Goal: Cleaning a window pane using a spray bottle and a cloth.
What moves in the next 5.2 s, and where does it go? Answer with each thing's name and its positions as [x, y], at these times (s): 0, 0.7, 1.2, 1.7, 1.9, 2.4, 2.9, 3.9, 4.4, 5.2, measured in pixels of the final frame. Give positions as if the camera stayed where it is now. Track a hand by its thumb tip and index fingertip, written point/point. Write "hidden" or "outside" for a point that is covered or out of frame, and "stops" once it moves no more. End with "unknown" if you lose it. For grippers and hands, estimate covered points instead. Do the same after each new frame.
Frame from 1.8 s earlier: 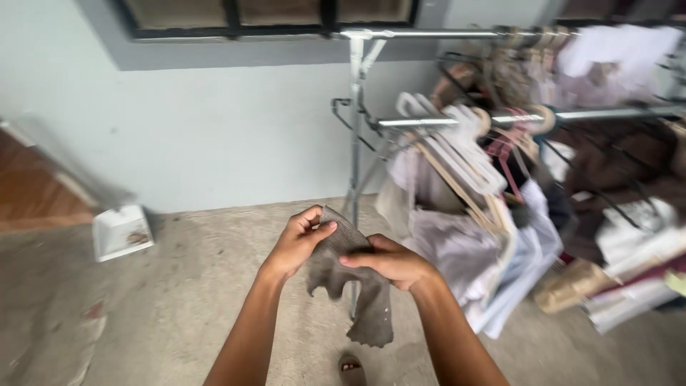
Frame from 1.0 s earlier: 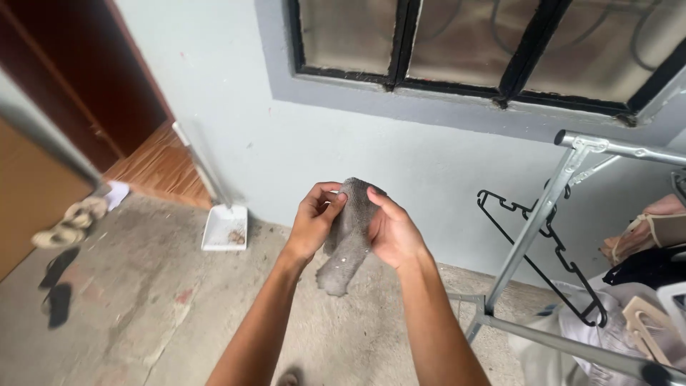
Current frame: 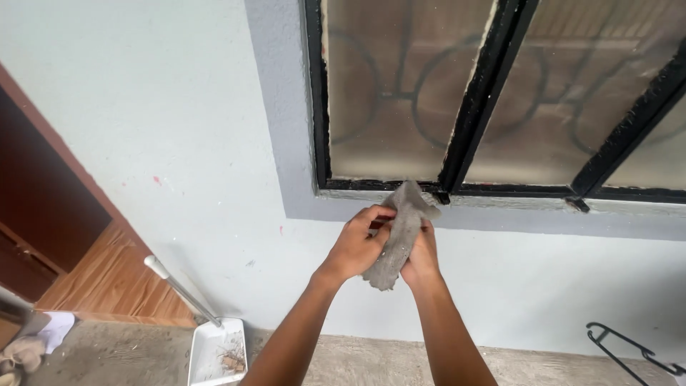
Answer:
grey and green striped cloth: [400, 231] [377, 118] [378, 116] [366, 126] [378, 131] [373, 111] [372, 97] [369, 80] [375, 80] [385, 63]
left hand: [388, 227]/[394, 214] [356, 123]/[360, 115] [353, 122]/[352, 117] [371, 135]/[374, 124] [379, 139]/[376, 133] [373, 111]/[356, 106] [369, 96]/[355, 85] [368, 77]/[352, 69] [364, 79]/[346, 53] [375, 55]/[350, 25]
right hand: [401, 213]/[397, 208] [360, 139]/[362, 116] [352, 140]/[354, 134] [361, 139]/[368, 133] [373, 160]/[372, 157] [384, 122]/[389, 102] [372, 102]/[381, 89] [397, 74]/[406, 63] [400, 67]/[402, 56] [396, 60]/[431, 32]

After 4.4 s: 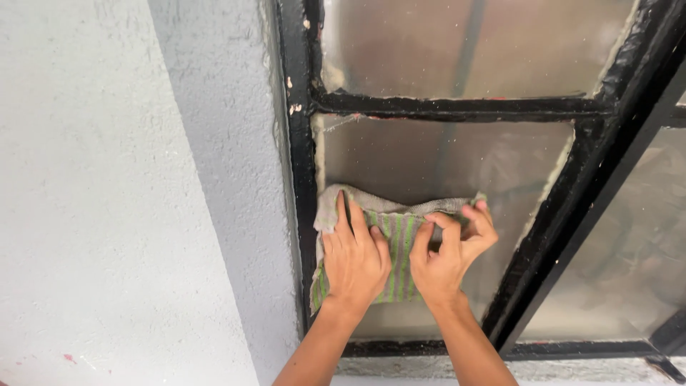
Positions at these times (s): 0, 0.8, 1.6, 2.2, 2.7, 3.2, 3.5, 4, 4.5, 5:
grey and green striped cloth: [393, 238] [406, 215] [422, 220] [410, 221] [423, 224] [432, 209] [429, 220] [445, 198] [433, 256] [454, 180]
left hand: [375, 231]/[349, 197] [391, 204]/[355, 169] [414, 211]/[383, 176] [378, 194]/[344, 161] [391, 208]/[390, 183] [392, 189]/[390, 190] [407, 204]/[397, 196] [420, 187]/[408, 169] [413, 244]/[403, 231] [425, 170]/[418, 143]
right hand: [428, 221]/[434, 213] [419, 206]/[467, 175] [422, 203]/[464, 166] [421, 214]/[455, 176] [434, 208]/[477, 177] [441, 187]/[492, 151] [438, 205]/[484, 169] [453, 192]/[500, 155] [441, 252]/[477, 225] [472, 166]/[521, 128]

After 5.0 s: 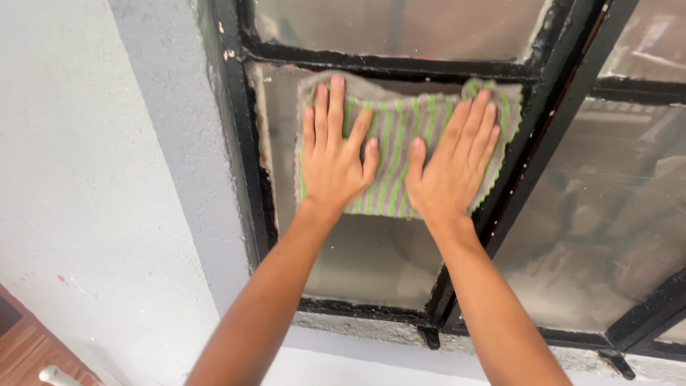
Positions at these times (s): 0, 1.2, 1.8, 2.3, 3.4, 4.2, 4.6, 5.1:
grey and green striped cloth: [399, 150] [375, 257] [383, 197] [383, 222] [383, 198] [378, 252] [378, 270] [374, 285]
left hand: [370, 138]/[365, 110] [360, 262]/[346, 241] [354, 185]/[337, 172] [356, 217]/[323, 188] [352, 187]/[331, 173] [351, 252]/[335, 258] [353, 270]/[337, 265] [346, 285]/[343, 301]
right hand: [418, 138]/[468, 102] [393, 257]/[416, 245] [404, 188]/[440, 155] [402, 220]/[442, 205] [411, 186]/[440, 166] [399, 251]/[429, 237] [395, 276]/[422, 258] [397, 287]/[411, 275]

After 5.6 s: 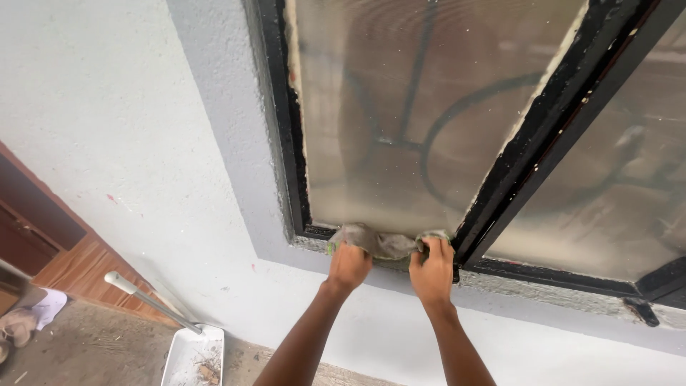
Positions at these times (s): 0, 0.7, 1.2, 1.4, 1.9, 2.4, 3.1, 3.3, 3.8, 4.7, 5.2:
grey and green striped cloth: [388, 246] [358, 241] [387, 232] [336, 214] [302, 186] [305, 160] [296, 67] [292, 40] [322, 25] [514, 33] [423, 23]
left hand: [368, 249]/[367, 248] [347, 236]/[332, 241] [348, 214]/[352, 220] [295, 203]/[300, 205] [303, 206]/[296, 182] [298, 181]/[294, 160] [283, 94]/[274, 64] [278, 68]/[267, 34] [320, 47]/[312, 10] [553, 54]/[542, 33] [428, 42]/[417, 29]
right hand: [417, 250]/[423, 241] [360, 247]/[359, 235] [416, 229]/[426, 229] [367, 209]/[373, 200] [286, 190]/[298, 153] [286, 190]/[296, 145] [275, 103]/[288, 59] [267, 75]/[277, 34] [303, 67]/[320, 2] [489, 64]/[536, 32] [418, 59]/[448, 18]

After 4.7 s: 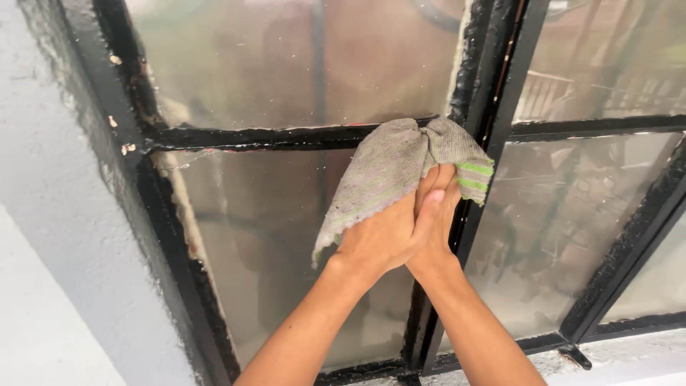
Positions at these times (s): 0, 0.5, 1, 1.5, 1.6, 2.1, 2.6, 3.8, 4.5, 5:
grey and green striped cloth: [402, 169] [322, 171] [235, 190] [407, 179] [415, 187] [398, 288] [387, 367] [315, 349] outside outside
left hand: [441, 193]/[425, 172] [332, 191]/[318, 175] [234, 203]/[214, 189] [432, 208]/[420, 190] [447, 210]/[434, 193] [424, 318]/[412, 291] outside/[390, 366] outside/[304, 361] outside outside
right hand: [389, 190]/[417, 162] [327, 199]/[343, 163] [251, 216]/[262, 183] [422, 209]/[434, 181] [419, 228]/[434, 187] [380, 334]/[395, 289] outside/[378, 360] [334, 377]/[343, 357] outside outside

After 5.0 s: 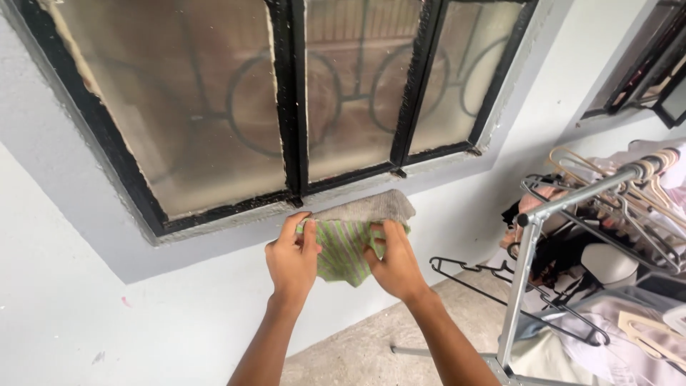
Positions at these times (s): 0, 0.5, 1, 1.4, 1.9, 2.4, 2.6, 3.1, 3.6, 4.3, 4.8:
grey and green striped cloth: [352, 234] [360, 213] [350, 119] [357, 90] [345, 71] [347, 48] [348, 59] [353, 69] [350, 64] [347, 63] [359, 46]
left hand: [313, 224]/[310, 216] [333, 201]/[330, 203] [328, 125]/[313, 119] [346, 104]/[346, 78] [327, 79]/[321, 60] [343, 44]/[324, 27] [340, 57]/[317, 36] [351, 75]/[337, 69] [343, 61]/[331, 47] [341, 59]/[324, 34] [355, 40]/[333, 14]
right hand: [366, 250]/[375, 227] [374, 220]/[387, 192] [358, 132]/[372, 101] [362, 92]/[373, 73] [345, 76]/[350, 53] [345, 58]/[359, 47] [343, 69]/[355, 60] [355, 82]/[359, 69] [354, 72]/[361, 64] [347, 64]/[356, 52] [358, 49]/[369, 27]

